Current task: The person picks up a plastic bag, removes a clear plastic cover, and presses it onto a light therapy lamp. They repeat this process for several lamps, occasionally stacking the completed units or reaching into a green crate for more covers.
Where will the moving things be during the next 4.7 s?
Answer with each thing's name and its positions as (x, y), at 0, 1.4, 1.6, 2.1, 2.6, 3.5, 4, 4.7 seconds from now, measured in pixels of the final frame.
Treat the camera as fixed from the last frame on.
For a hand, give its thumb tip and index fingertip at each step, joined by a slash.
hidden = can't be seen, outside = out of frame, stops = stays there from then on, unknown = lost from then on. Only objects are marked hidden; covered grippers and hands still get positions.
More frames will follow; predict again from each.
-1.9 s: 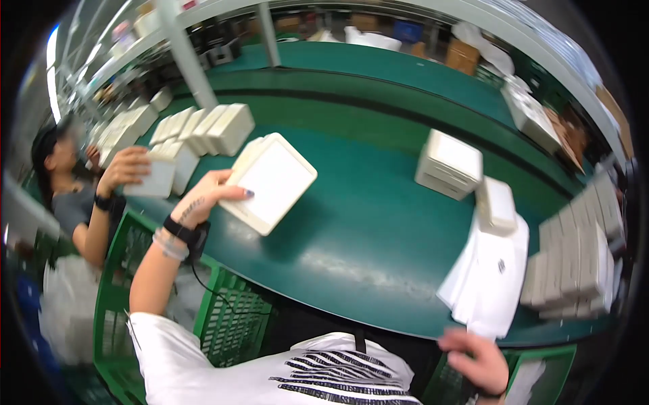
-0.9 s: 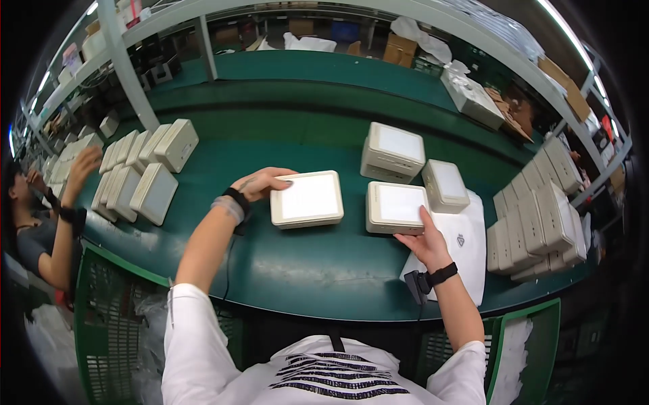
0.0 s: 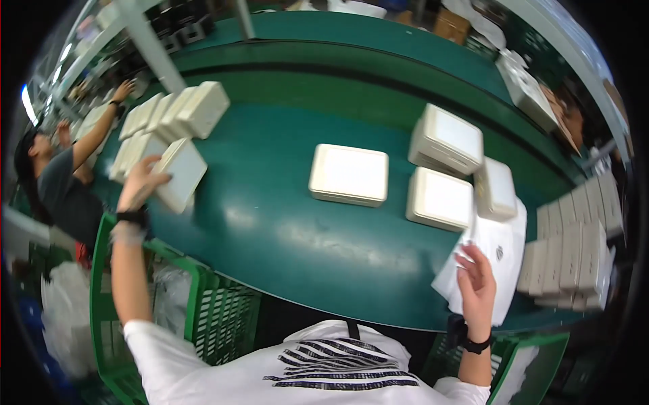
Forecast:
cream light therapy lamp: (180, 174) (430, 263) (426, 262) (431, 262) (422, 254) stops
cream light therapy lamp: (147, 152) (217, 143) (277, 214) (326, 236) (324, 307) (334, 234) stops
cream light therapy lamp: (132, 155) (132, 155) (132, 155) (132, 155) (132, 155) (132, 155) (156, 157) (321, 309)
left hand: (170, 180)/(163, 161) (203, 177)/(188, 144) (243, 234)/(250, 234) (281, 244)/(292, 239) (298, 289)/(305, 308) (308, 257)/(333, 214) (158, 166)/(136, 168) (287, 282)/(292, 267)
right hand: (457, 276)/(468, 246) (433, 297)/(443, 249) (432, 295)/(438, 248) (430, 295)/(437, 250) (396, 313)/(410, 250) (410, 299)/(407, 271) (447, 302)/(454, 285) (378, 347)/(400, 302)

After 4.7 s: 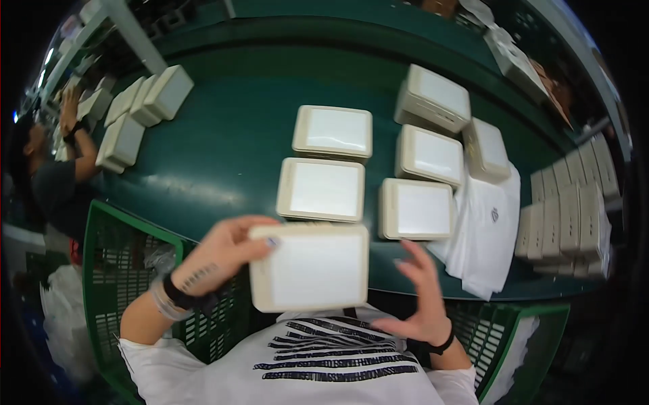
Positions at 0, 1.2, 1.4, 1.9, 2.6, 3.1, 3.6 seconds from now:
cream light therapy lamp: (309, 266) (403, 277) (402, 268) stops
cream light therapy lamp: (169, 92) (169, 92) (169, 92) (180, 87) (188, 184) (303, 262) (299, 249)
left hand: (273, 243)/(279, 229) (394, 244)/(406, 207) (320, 214)/(324, 185) (178, 102)/(158, 90) (149, 172)/(162, 159) (283, 229)/(292, 228) (251, 215)/(244, 192)
right hand: (376, 314)/(397, 261) (404, 310)/(424, 263) (407, 301)/(430, 256) (444, 300)/(469, 270) (360, 158)/(346, 110) (331, 219)/(317, 160) (367, 223)/(353, 165)

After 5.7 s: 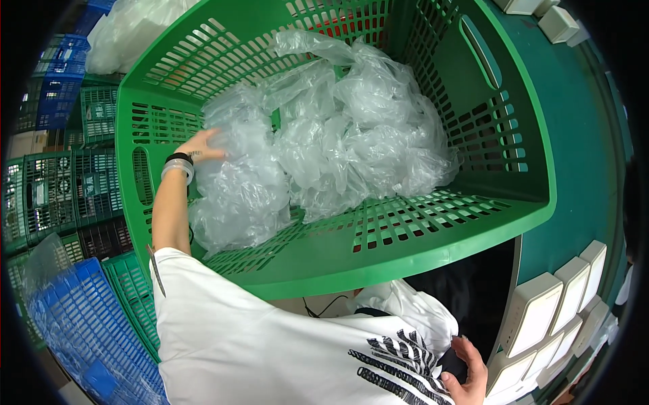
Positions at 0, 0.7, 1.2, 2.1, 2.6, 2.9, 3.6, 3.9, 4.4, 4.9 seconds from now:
bundle of bagged clear covers: (238, 137) (230, 132) outside (606, 203) stops
thin plastic bag: hidden hidden hidden hidden hidden (582, 350) (553, 353) (539, 347) (546, 316) hidden
clear plastic cover: hidden hidden hidden hidden hidden (582, 350) (558, 362) (556, 378) outside (523, 389)
clear plastic cover: hidden hidden hidden hidden hidden (582, 350) (558, 361) (556, 377) outside (517, 388)
left hand: (221, 167)/(220, 128) (210, 162)/(208, 130) outside (598, 225)/(609, 182) unknown
right hand: (448, 376)/(461, 339) (435, 367)/(450, 335) (434, 370)/(454, 341) (462, 393)/(483, 367) outside/(470, 384) outside/(548, 373) (502, 399)/(559, 333) outside/(562, 345) outside outside/(554, 368)

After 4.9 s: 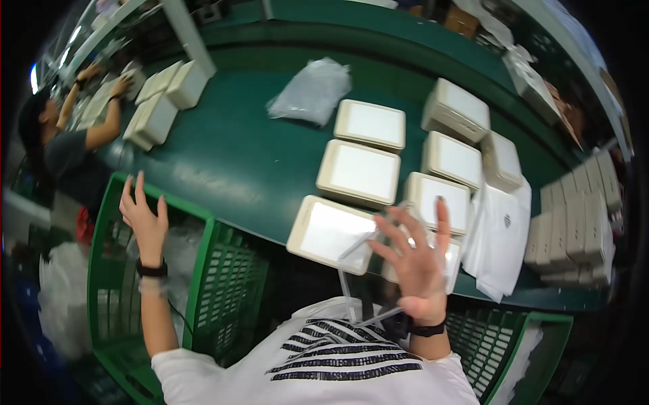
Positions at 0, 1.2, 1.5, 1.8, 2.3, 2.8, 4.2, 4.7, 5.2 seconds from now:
clear plastic cover: (390, 271) (437, 261) (427, 262) stops
clear plastic cover: (377, 281) (355, 320) (367, 329) (371, 324) (388, 314) (397, 310) (464, 231) (442, 206) (439, 209)
left hand: (158, 201)/(136, 173) (307, 335)/(367, 262) (327, 345)/(380, 285) (340, 346)/(387, 282) (360, 340)/(390, 263) (372, 331)/(385, 270) (414, 327)/(452, 256) (380, 212)/(394, 181) (409, 219)/(423, 172)
right hand: (403, 305)/(437, 197) (431, 296)/(456, 231) (422, 296)/(429, 240) (420, 297)/(427, 236) (435, 309)/(460, 245) (439, 308)/(457, 248) (442, 275)/(504, 213) (463, 240)/(444, 199) (458, 241)/(437, 206)

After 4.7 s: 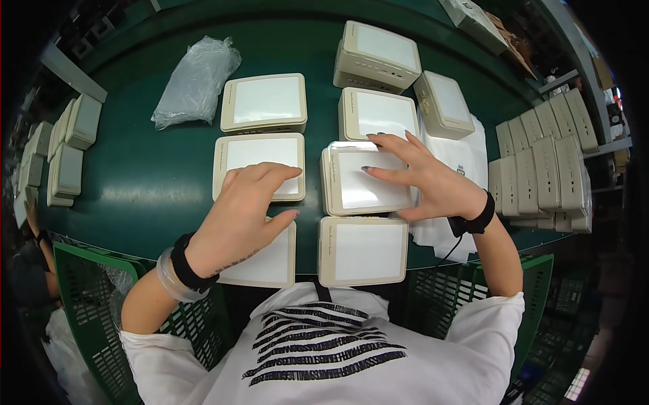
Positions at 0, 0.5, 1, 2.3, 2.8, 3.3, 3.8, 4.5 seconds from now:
cream light therapy lamp: (368, 179) (368, 179) (368, 179) (365, 177) (364, 180) (421, 50) (388, 45) (388, 45)
cream light therapy lamp: (363, 250) (363, 250) (363, 250) (363, 250) (363, 250) (363, 250) (363, 250) (406, 153)
clear plastic cover: (363, 250) (363, 250) (363, 250) (363, 250) (363, 250) (363, 250) (363, 250) (408, 151)
clear plastic cover: (371, 177) (369, 180) (369, 181) (364, 176) (363, 179) (421, 48) (396, 24) (396, 24)
left hand: (289, 213)/(295, 172) (330, 205)/(335, 146) (330, 214)/(333, 151) (318, 208)/(327, 135) (317, 211)/(323, 142) (387, 35)/outside (340, 45)/(320, 27) (349, 198)/(384, 98)
right hand: (405, 211)/(370, 172) (400, 213)/(364, 180) (412, 223)/(395, 165) (400, 202)/(403, 169) (393, 196)/(388, 179) (468, 62)/(463, 54) (442, 88)/(444, 77) (431, 206)/(429, 129)

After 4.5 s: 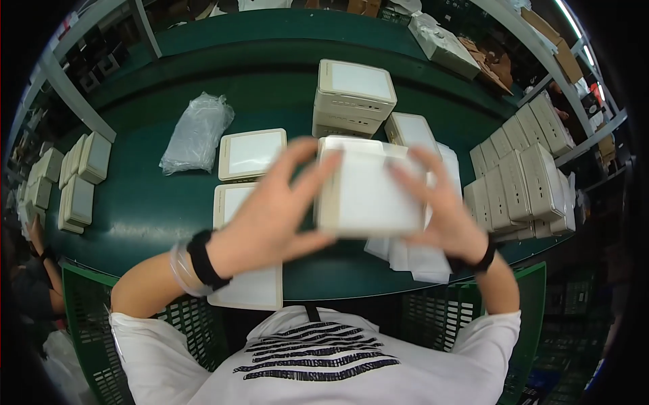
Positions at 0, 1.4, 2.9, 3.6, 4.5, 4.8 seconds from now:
cream light therapy lamp: (371, 191) (368, 64) stops
clear plastic cover: (371, 189) (371, 54) stops
thin plastic bag: hidden hidden (176, 121) (251, 170) (300, 265) (300, 278)
clear plastic cover: hidden hidden (176, 121) (256, 161) (313, 251) (321, 265)
left hand: (323, 231)/(341, 151) (153, 138)/(133, 128) (157, 146)/(159, 141) (194, 209)/(210, 190) (264, 294)/(283, 274) (259, 300)/(279, 282)
right hand: (401, 234)/(389, 169) (338, 274)/(339, 260) (319, 284)/(316, 270) (335, 276)/(326, 155) (289, 325)/(258, 243) (362, 321)/(306, 199)

